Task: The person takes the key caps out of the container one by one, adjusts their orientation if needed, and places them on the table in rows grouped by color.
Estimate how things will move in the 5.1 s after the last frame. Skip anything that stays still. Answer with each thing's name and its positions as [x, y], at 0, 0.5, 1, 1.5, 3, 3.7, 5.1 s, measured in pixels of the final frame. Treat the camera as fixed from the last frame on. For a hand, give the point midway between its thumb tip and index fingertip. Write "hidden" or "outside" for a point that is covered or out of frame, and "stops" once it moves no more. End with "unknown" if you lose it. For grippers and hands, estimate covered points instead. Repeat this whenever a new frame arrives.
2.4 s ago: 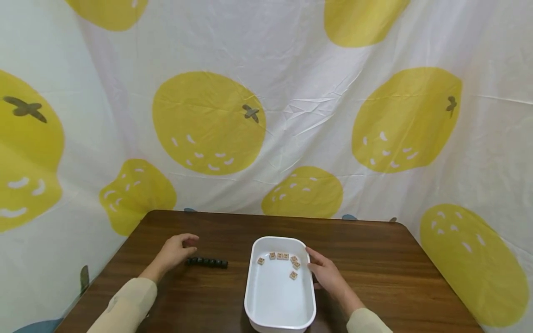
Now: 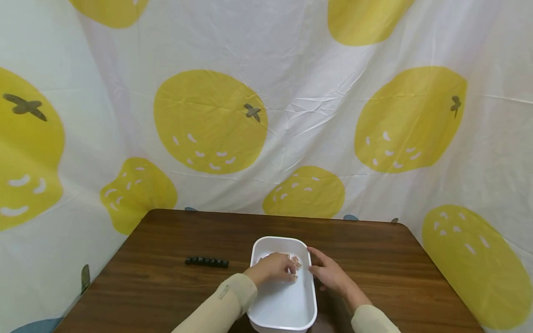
beige key cap: [294, 277] [292, 277] [291, 278] [291, 278] hidden [223, 278] [221, 281]
left hand: [294, 271] [292, 272] [292, 271] [292, 272] [247, 240] [231, 272] [239, 254]

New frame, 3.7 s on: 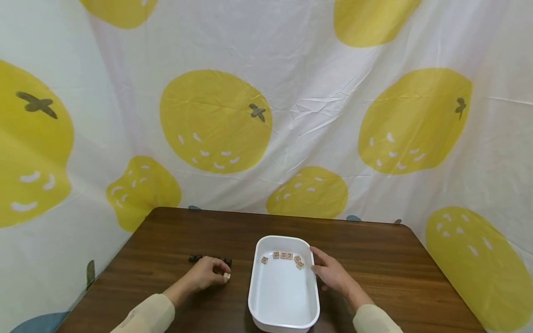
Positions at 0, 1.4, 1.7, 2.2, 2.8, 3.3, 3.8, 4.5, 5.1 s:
beige key cap: [264, 260] [264, 260] [264, 260] hidden hidden hidden [276, 249] [275, 248] [273, 246]
left hand: [234, 271] [242, 253] [265, 249] [270, 251] [267, 254] [275, 249] [280, 248] [277, 245] [276, 243]

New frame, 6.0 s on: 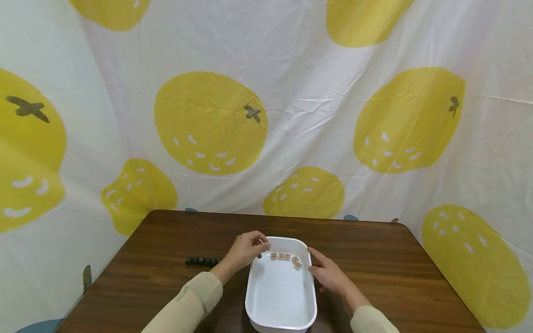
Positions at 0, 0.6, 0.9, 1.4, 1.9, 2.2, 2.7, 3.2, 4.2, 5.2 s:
beige key cap: [267, 244] [256, 246] [241, 248] [216, 263] [214, 278] stops
left hand: [272, 241] [261, 241] [248, 244] [224, 257] [221, 272] [222, 275] [223, 275] [234, 253] [278, 251] [280, 245]

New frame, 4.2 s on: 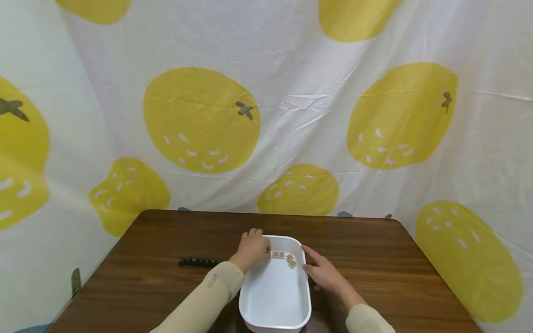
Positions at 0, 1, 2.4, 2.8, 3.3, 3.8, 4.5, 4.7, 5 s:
beige key cap: [269, 253] [271, 248] [266, 244] [265, 245] [264, 243] [257, 242] [242, 242] [234, 245] [215, 251]
left hand: [272, 249] [274, 244] [270, 241] [269, 241] [269, 239] [263, 237] [248, 238] [241, 240] [223, 247]

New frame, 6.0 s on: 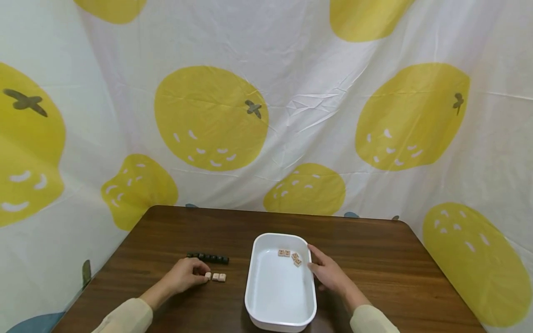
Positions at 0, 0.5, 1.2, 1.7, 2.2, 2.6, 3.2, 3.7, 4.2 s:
left hand: [216, 270] [219, 268] [240, 244] [272, 238] [283, 247] [283, 249] [283, 252] [283, 241] [277, 241]

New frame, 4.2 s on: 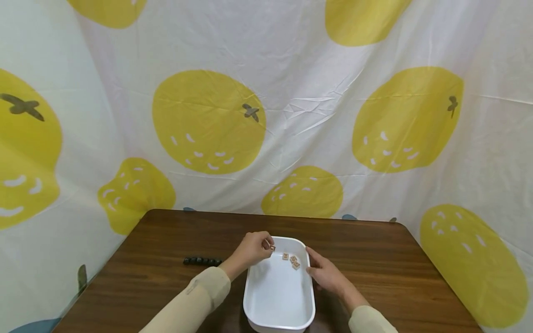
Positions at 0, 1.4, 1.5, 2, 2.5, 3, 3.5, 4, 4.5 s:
beige key cap: [272, 248] [248, 242] [243, 244] [211, 254] [197, 273] [201, 279] [202, 279] [201, 279] hidden
left hand: [275, 244] [254, 237] [249, 238] [218, 249] [205, 268] [209, 273] [209, 273] [235, 249] [284, 248]

